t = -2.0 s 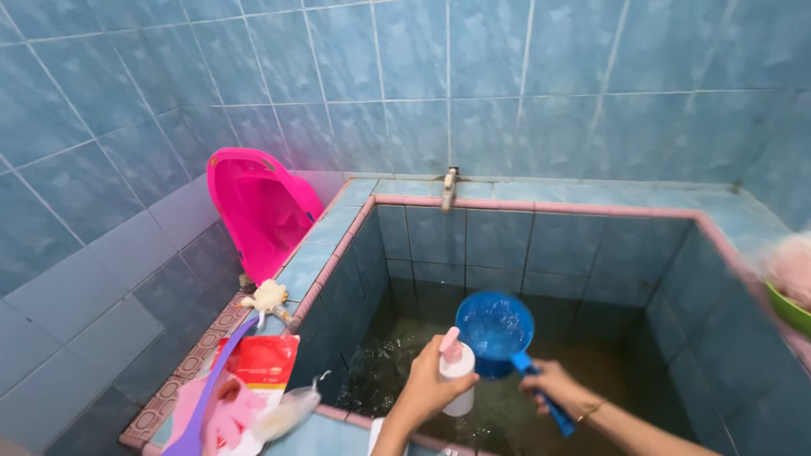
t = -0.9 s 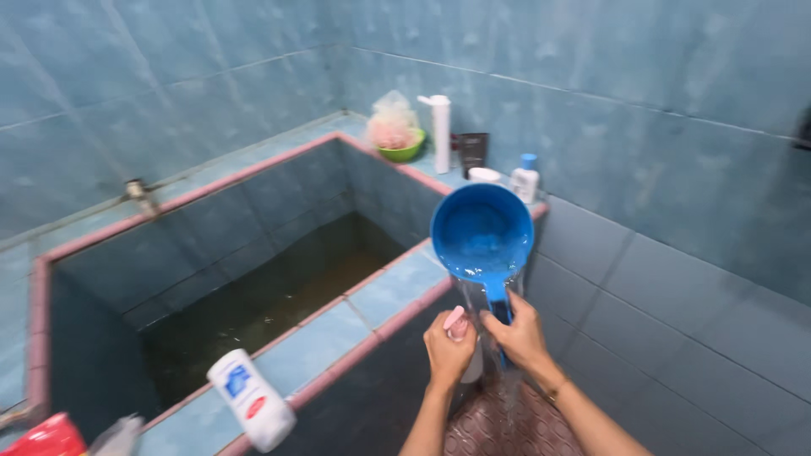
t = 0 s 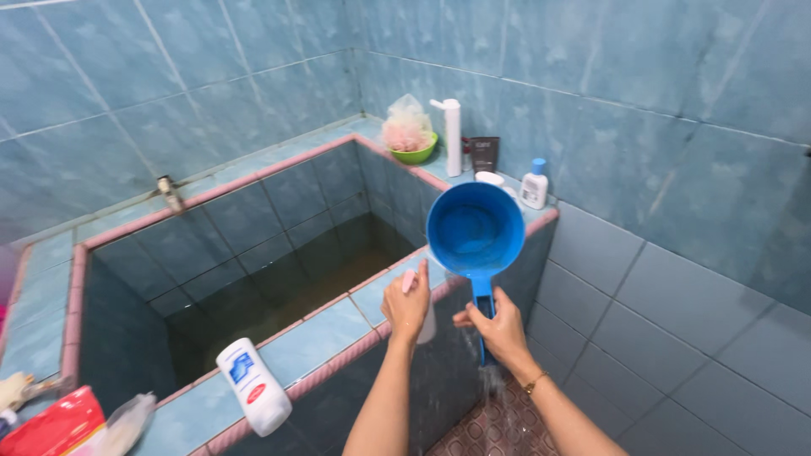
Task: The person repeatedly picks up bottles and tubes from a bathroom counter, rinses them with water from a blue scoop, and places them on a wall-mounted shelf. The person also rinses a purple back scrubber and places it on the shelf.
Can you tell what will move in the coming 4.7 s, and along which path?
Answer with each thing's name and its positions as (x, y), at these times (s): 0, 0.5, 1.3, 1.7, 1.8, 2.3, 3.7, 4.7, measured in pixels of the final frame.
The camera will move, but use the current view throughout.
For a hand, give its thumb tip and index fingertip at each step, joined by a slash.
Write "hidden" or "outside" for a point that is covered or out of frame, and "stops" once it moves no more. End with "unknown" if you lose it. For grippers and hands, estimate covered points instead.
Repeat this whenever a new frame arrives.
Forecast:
blue plastic water scoop: (475, 233) (442, 242) (472, 262) (481, 265) (479, 264) (462, 253) (450, 246) (423, 256)
white shampoo bottle with pink pump: (421, 310) (398, 298) (417, 282) (417, 290) (421, 292) (418, 297) (401, 289) (400, 302)
left hand: (425, 267)/(421, 288) (412, 285)/(395, 277) (424, 281)/(409, 269) (430, 288)/(414, 272) (434, 291)/(413, 269) (427, 285)/(417, 275) (409, 280)/(406, 273) (423, 293)/(387, 275)
right hand: (469, 304)/(473, 296) (444, 306)/(457, 296) (480, 329)/(497, 312) (482, 329)/(502, 318) (480, 330)/(500, 317) (462, 315)/(480, 304) (453, 309)/(472, 300) (435, 271)/(449, 259)

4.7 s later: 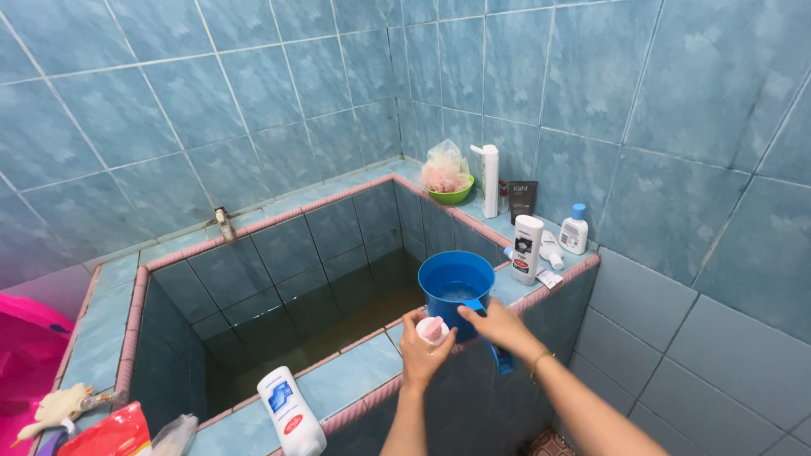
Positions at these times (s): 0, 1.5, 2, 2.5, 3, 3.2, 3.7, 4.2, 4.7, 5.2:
white shampoo bottle with pink pump: (432, 336) (412, 450) (408, 445) (372, 381) (375, 387) (373, 384) (374, 382) (372, 387) (378, 382) (379, 382)
left hand: (455, 328)/(421, 308) (432, 451)/(370, 385) (367, 420)/(380, 400) (353, 335)/(367, 338) (358, 341)/(358, 338) (360, 340)/(360, 343) (346, 314)/(344, 330) (347, 321)/(353, 337) (356, 319)/(372, 327) (353, 333)/(374, 350)
right hand: (467, 307)/(481, 296) (411, 410)/(397, 402) (409, 406)/(396, 398) (365, 358)/(354, 345) (391, 317)/(363, 315) (392, 314)/(364, 312) (385, 316)/(357, 316) (388, 321)/(361, 319) (371, 324)/(369, 348) (363, 335)/(372, 352)

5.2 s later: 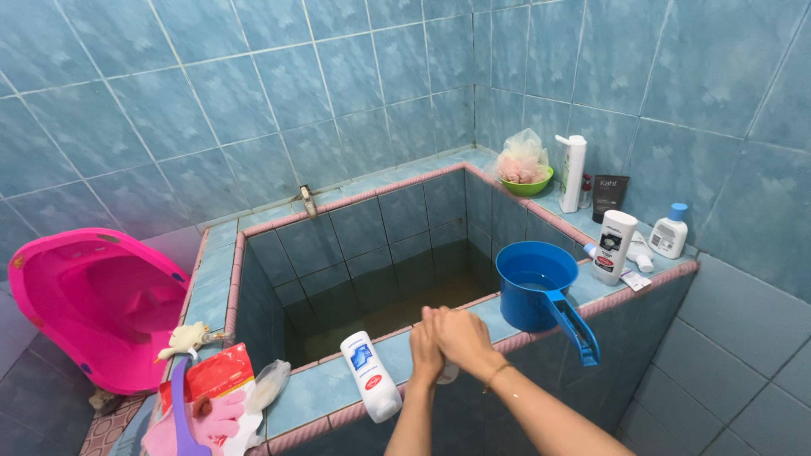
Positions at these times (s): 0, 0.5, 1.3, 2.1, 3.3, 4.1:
white shampoo bottle with pink pump: (446, 357) (439, 349) (449, 349) (445, 343) (449, 328) (471, 337)
left hand: (425, 309)/(442, 327) (419, 322)/(433, 323) (468, 363)/(436, 337) (421, 331)/(432, 316) (421, 326)/(449, 309) (502, 356)/(459, 319)
right hand: (434, 312)/(440, 329) (443, 348)/(445, 327) (433, 310)/(440, 330) (461, 330)/(458, 308) (465, 356)/(455, 327) (463, 322)/(455, 322)

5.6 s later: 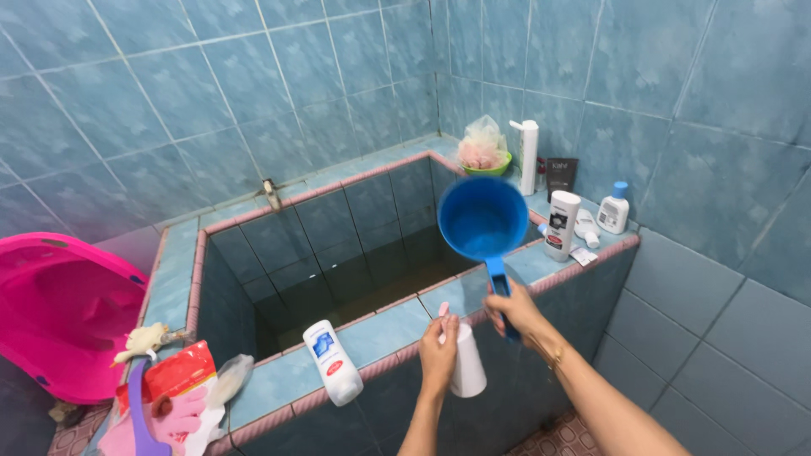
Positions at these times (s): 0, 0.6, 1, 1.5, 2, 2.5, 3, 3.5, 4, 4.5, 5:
blue plastic water scoop: (483, 220) (455, 206) (456, 201) (456, 197) (467, 199) (477, 194) (481, 232) (465, 257) (451, 278) (442, 283) (442, 283)
white shampoo bottle with pink pump: (464, 358) (467, 341) (465, 351) (468, 350) (477, 360) (478, 355) (490, 350) (469, 355) (457, 351) (542, 338) outside
left hand: (454, 319)/(454, 320) (463, 309)/(467, 308) (462, 317)/(464, 310) (465, 312)/(466, 311) (471, 322)/(469, 322) (486, 329)/(487, 324) (493, 319)/(483, 308) (469, 329)/(475, 323) (453, 322)/(457, 320) (558, 298)/(555, 283) outside
right hand: (485, 301)/(490, 295) (446, 275)/(453, 274) (451, 250)/(456, 270) (453, 239)/(457, 248) (469, 235)/(464, 256) (478, 236)/(471, 237) (474, 277)/(467, 271) (493, 251)/(505, 272) (476, 248)/(485, 235) (531, 355)/(550, 304) outside

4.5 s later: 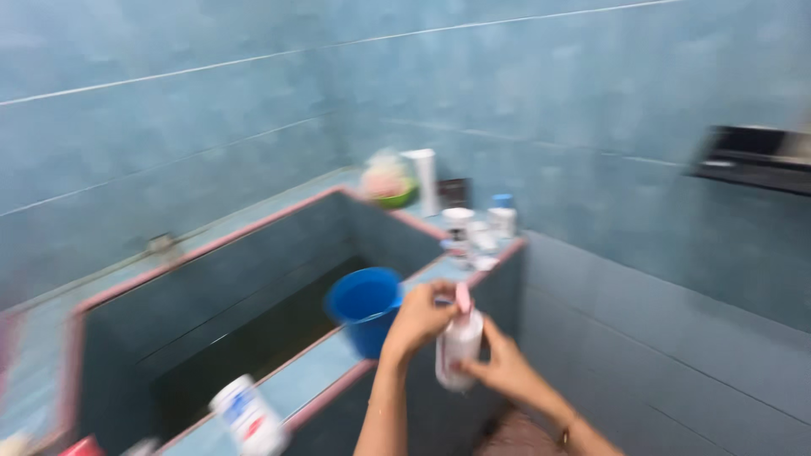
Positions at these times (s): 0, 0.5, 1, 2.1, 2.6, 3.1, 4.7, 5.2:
blue plastic water scoop: (367, 310) (367, 310) (367, 310) (367, 310) (367, 310) (367, 310) (299, 320) hidden
white shampoo bottle with pink pump: (459, 346) outside outside hidden hidden hidden hidden hidden
white bottle with blue and red label: (250, 417) (250, 417) (250, 417) (250, 417) (250, 417) (202, 414) (219, 330) (212, 338)
left hand: (465, 306)/(461, 292) outside outside (671, 348)/(679, 341) (290, 434)/(273, 436) outside/(229, 433) (257, 334)/(243, 345) unknown
right hand: (452, 365)/(461, 312) outside outside (667, 350)/(663, 333) (364, 426)/(359, 419) (211, 391)/(213, 391) (311, 336)/(317, 329) unknown

